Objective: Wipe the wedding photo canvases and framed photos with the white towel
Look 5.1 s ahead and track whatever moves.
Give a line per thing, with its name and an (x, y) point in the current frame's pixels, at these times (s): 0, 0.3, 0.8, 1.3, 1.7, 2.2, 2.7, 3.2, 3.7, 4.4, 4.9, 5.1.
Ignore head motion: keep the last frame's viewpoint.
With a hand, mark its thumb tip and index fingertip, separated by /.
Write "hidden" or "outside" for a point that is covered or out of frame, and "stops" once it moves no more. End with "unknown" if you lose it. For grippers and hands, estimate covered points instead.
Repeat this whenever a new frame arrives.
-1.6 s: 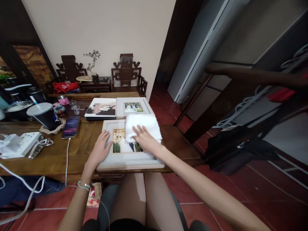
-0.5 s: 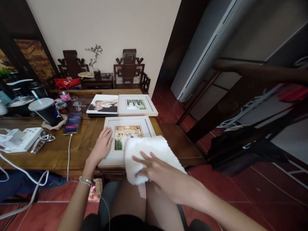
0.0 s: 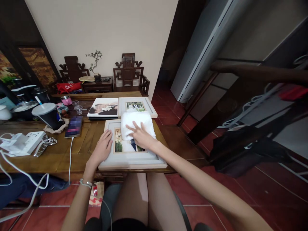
white towel: (137, 126) (145, 161) (127, 123) (152, 147) (129, 139) (135, 149) (165, 144) (157, 139) (122, 115) (156, 125) (154, 124) (156, 128)
right hand: (139, 139)/(128, 137) (154, 180)/(132, 183) (123, 136)/(117, 134) (152, 161)/(140, 167) (129, 156)/(119, 152) (134, 169)/(124, 167) (167, 162)/(153, 162) (156, 152)/(144, 149) (123, 128)/(113, 128) (158, 137)/(147, 137) (152, 133)/(143, 134) (153, 139)/(144, 138)

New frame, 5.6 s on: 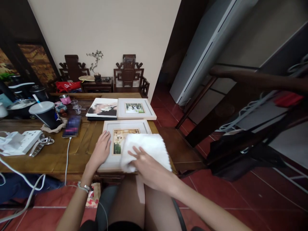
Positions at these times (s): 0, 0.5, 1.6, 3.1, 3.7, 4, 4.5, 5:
white towel: (145, 152) (160, 148) (141, 126) (138, 146) (140, 158) (131, 140) (126, 148) (124, 152)
left hand: (111, 140)/(113, 134) (112, 141)/(113, 135) (111, 141)/(113, 135) (110, 140)/(113, 134) (110, 140)/(113, 134) (111, 139)/(113, 133) (108, 137)/(110, 129) (106, 136)/(111, 132)
right hand: (140, 170)/(130, 168) (164, 161)/(147, 160) (140, 139)/(129, 133) (143, 159)/(127, 157) (149, 176)/(127, 177) (129, 156)/(118, 152) (127, 165)/(116, 164) (121, 171)/(113, 169)

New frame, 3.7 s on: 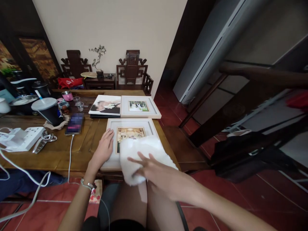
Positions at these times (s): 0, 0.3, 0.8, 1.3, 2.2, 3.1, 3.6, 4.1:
white towel: (145, 158) (135, 139) (130, 147) (128, 151) (140, 151) (134, 115) (155, 119) (170, 159)
left hand: (113, 139)/(116, 133) (114, 138)/(116, 131) (112, 135)/(113, 127) (110, 134)/(114, 130) (115, 139)/(116, 133) stops
right hand: (154, 177)/(131, 177) (133, 155)/(121, 151) (131, 165)/(119, 163) (125, 170)/(117, 168) (140, 172)/(128, 169) (130, 127)/(125, 126) (154, 128)/(145, 128) (192, 162)/(173, 170)

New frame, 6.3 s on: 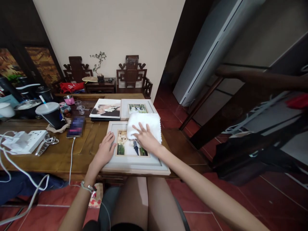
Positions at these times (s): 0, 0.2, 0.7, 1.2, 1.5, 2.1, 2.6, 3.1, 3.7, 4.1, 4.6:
white towel: (144, 127) (147, 145) (147, 129) (146, 151) (140, 142) (129, 152) (134, 153) (132, 153) (147, 154) (169, 161) (148, 121)
left hand: (115, 143)/(116, 136) (115, 143)/(116, 136) (116, 143)/(117, 136) (115, 143)/(116, 136) (115, 143)/(116, 135) (111, 137)/(111, 129) (113, 139)/(114, 132) (112, 141)/(115, 135) (110, 142)/(114, 135) (110, 143)/(116, 136) (109, 145)/(118, 138)
right hand: (139, 140)/(133, 137) (144, 158)/(135, 156) (146, 143)/(134, 136) (152, 169)/(133, 169) (141, 158)/(127, 154) (128, 169)/(117, 167) (133, 171)/(123, 169) (127, 172)/(121, 169) (142, 174)/(132, 172) (159, 178)/(147, 174) (145, 131)/(137, 128)

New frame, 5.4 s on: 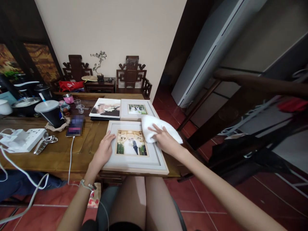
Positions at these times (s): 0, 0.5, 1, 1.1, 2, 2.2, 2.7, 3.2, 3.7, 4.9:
white towel: (159, 130) (162, 138) (169, 152) (170, 160) (157, 152) (154, 163) (144, 127) (143, 157) (137, 131) (150, 150)
right hand: (163, 141)/(152, 142) (163, 150)/(150, 149) (166, 167)/(152, 164) (173, 179)/(153, 175) (159, 166)/(144, 165) (159, 183)/(139, 178) (137, 139)/(132, 135) (143, 174)/(130, 172) (135, 142)/(125, 139) (151, 170)/(137, 172)

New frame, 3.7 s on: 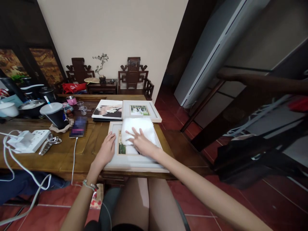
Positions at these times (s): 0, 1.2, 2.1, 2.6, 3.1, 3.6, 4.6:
white towel: (139, 132) (152, 152) (176, 151) (175, 151) (136, 146) (128, 124) (150, 132)
right hand: (137, 143)/(127, 141) (153, 172)/(140, 173) (177, 168)/(163, 167) (177, 170)/(160, 166) (137, 162)/(123, 157) (126, 131)/(121, 133) (152, 145)/(139, 140)

